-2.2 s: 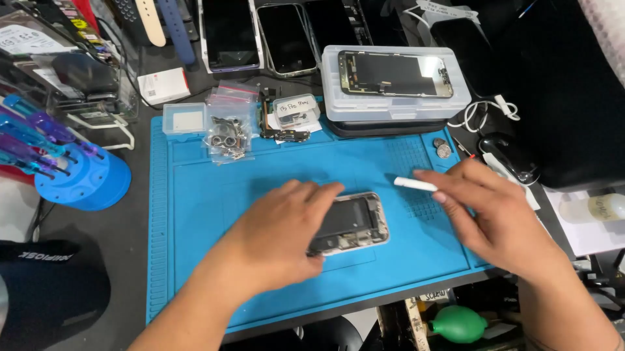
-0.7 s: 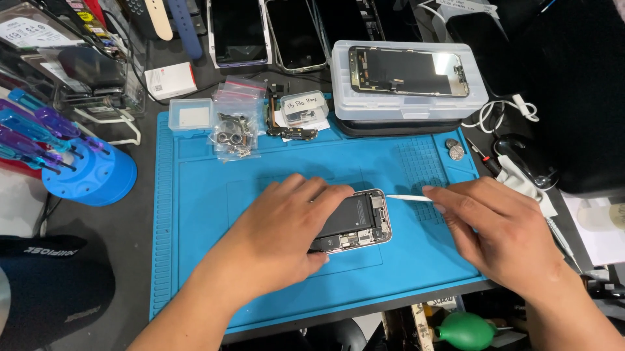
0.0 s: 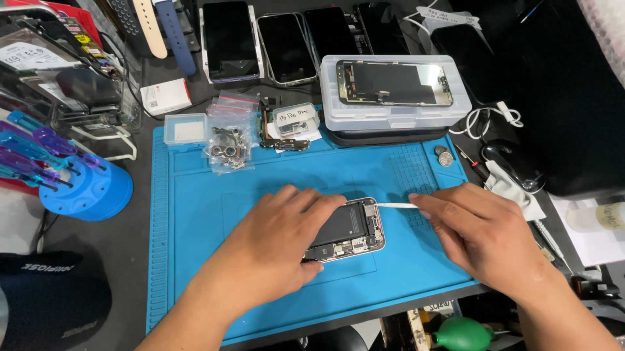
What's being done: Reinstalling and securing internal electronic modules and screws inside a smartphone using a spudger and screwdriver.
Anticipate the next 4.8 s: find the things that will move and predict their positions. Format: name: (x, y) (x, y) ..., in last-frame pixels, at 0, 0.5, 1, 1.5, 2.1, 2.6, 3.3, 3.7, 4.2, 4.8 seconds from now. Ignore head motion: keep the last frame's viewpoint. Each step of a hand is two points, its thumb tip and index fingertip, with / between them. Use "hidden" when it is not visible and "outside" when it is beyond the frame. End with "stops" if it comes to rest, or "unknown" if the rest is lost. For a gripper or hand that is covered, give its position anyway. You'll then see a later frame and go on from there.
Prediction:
white plastic spudger: (407, 206) (414, 193) (407, 190) (406, 192) (408, 190) (409, 194) (388, 239) (384, 244) (381, 239) (379, 235)
left hand: (315, 269)/(340, 206) (315, 269)/(340, 208) (315, 270)/(340, 208) (315, 270)/(339, 209) (313, 269)/(341, 210) (316, 271)/(339, 206) (329, 265)/(345, 210) (331, 273)/(338, 209) (331, 268)/(337, 208) (337, 267)/(340, 198)
right hand: (428, 214)/(414, 199) (438, 203)/(424, 186) (431, 205)/(415, 184) (429, 204)/(417, 186) (434, 203)/(419, 181) (437, 206)/(420, 188) (411, 246)/(391, 233) (408, 255)/(386, 238) (401, 250)/(381, 233) (405, 245)/(383, 228)

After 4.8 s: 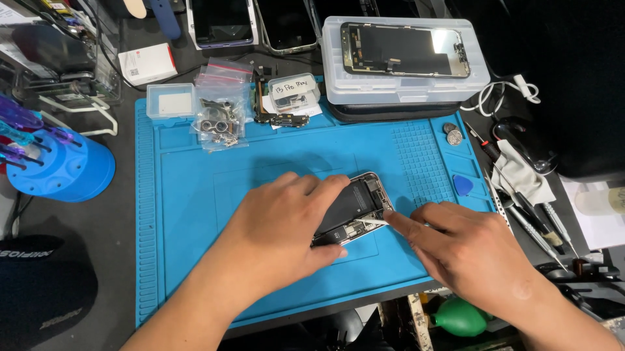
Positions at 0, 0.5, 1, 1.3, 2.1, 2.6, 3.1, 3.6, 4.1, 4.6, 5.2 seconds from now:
opened smartphone chassis: (341, 214) (342, 213) (340, 217) (340, 217) (357, 218) (347, 215) (355, 227) (352, 226) stops
white plastic spudger: (385, 223) (415, 204) (425, 200) (389, 222) (434, 229) (403, 291) (429, 196) (413, 188) (367, 215) (366, 213) (363, 210)
left hand: (340, 256)/(344, 183) (356, 220)/(351, 171) (341, 247)/(338, 169) (315, 263)/(347, 183) (313, 193)/(304, 140) (365, 250)/(338, 149) (337, 269)/(376, 176) (322, 277)/(348, 179) (317, 280)/(334, 184) (317, 279)/(321, 218) (317, 283)/(318, 224)
right hand: (412, 234)/(389, 216) (435, 216)/(420, 196) (447, 211)/(434, 194) (410, 221)/(392, 213) (404, 238)/(391, 235) (381, 296)/(350, 264) (451, 211)/(424, 184) (440, 209)/(422, 183) (392, 222)/(375, 207) (391, 220)/(374, 206) (393, 213)/(371, 202)

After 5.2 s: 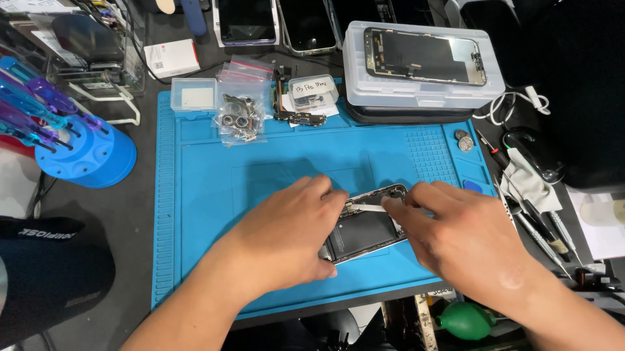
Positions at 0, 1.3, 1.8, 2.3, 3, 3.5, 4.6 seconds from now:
white plastic spudger: (378, 209) (429, 186) (418, 200) stops
left hand: (329, 279)/(331, 221) (337, 198)/(333, 218) (333, 199)/(319, 215) (333, 199)/(320, 220) stops
right hand: (407, 213)/(387, 201) (445, 197)/(440, 181) (433, 206)/(426, 193) (430, 206)/(423, 194) stops

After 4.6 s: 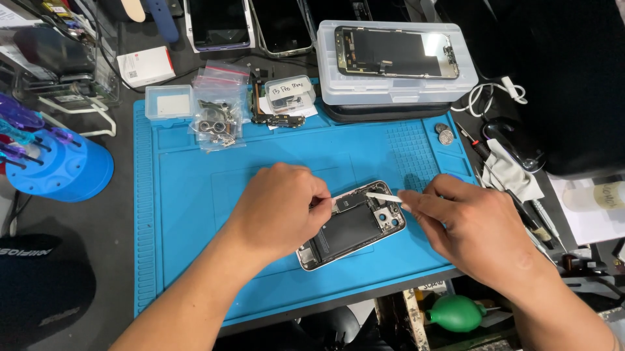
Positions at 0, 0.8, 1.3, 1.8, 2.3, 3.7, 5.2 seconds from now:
opened smartphone chassis: (350, 226) (350, 226) (350, 226) (350, 226) (349, 232) (353, 219) (358, 208)
white plastic spudger: (395, 199) (396, 200) (396, 198) (401, 186) (370, 186) (368, 217) (369, 232)
left hand: (318, 199)/(305, 223) (317, 201)/(306, 223) (316, 201)/(305, 223) (316, 202)/(308, 223) (321, 203)/(311, 225) (308, 243)/(334, 210) (323, 267)/(339, 192)
right hand: (412, 207)/(401, 193) (414, 210)/(402, 192) (410, 206)/(402, 191) (417, 192)/(411, 180) (374, 195)/(364, 196) (348, 285)/(376, 186) (390, 239)/(368, 223)

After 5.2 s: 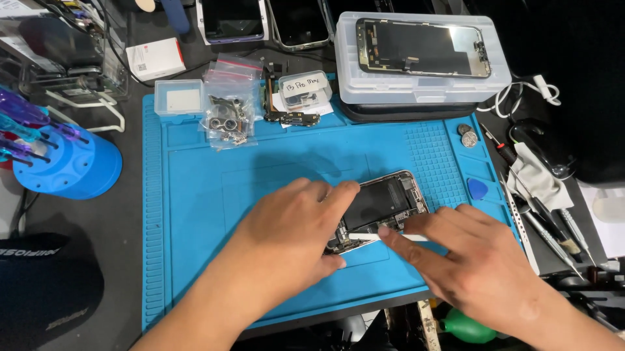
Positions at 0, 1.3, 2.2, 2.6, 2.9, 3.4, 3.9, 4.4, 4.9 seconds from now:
white plastic spudger: (383, 237) (377, 245) (378, 243) (376, 243) (376, 243) (379, 243) (377, 250) stops
left hand: (333, 270)/(352, 193) (325, 264)/(335, 247) (333, 268)/(329, 253) (304, 236)/(335, 247) (299, 241)/(334, 248) (300, 242)/(326, 252) (301, 245)/(335, 250) (296, 243)/(337, 256) (301, 239)/(343, 258)
right hand: (405, 245)/(382, 228) (408, 256)/(377, 238) (406, 254)/(377, 238) (404, 255)/(376, 239) (404, 252)/(379, 240) (398, 257)/(378, 240) (391, 260)/(378, 246) (405, 262)/(377, 247) (400, 266)/(377, 246)

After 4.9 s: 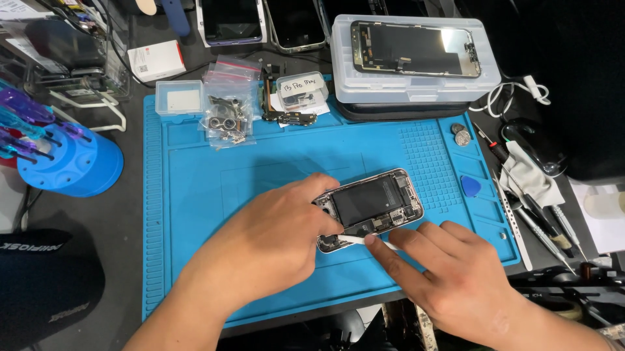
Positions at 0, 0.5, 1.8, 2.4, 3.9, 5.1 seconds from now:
left hand: (297, 231)/(339, 249) (302, 232)/(332, 246) (306, 232)/(332, 245) (305, 232)/(332, 241) (325, 273)/(353, 200) (336, 262)/(338, 208)
right hand: (393, 256)/(371, 237) (396, 255)/(374, 234) (394, 245)/(372, 233) (393, 250)/(369, 235) (395, 243)/(368, 230) (397, 246)/(377, 232)

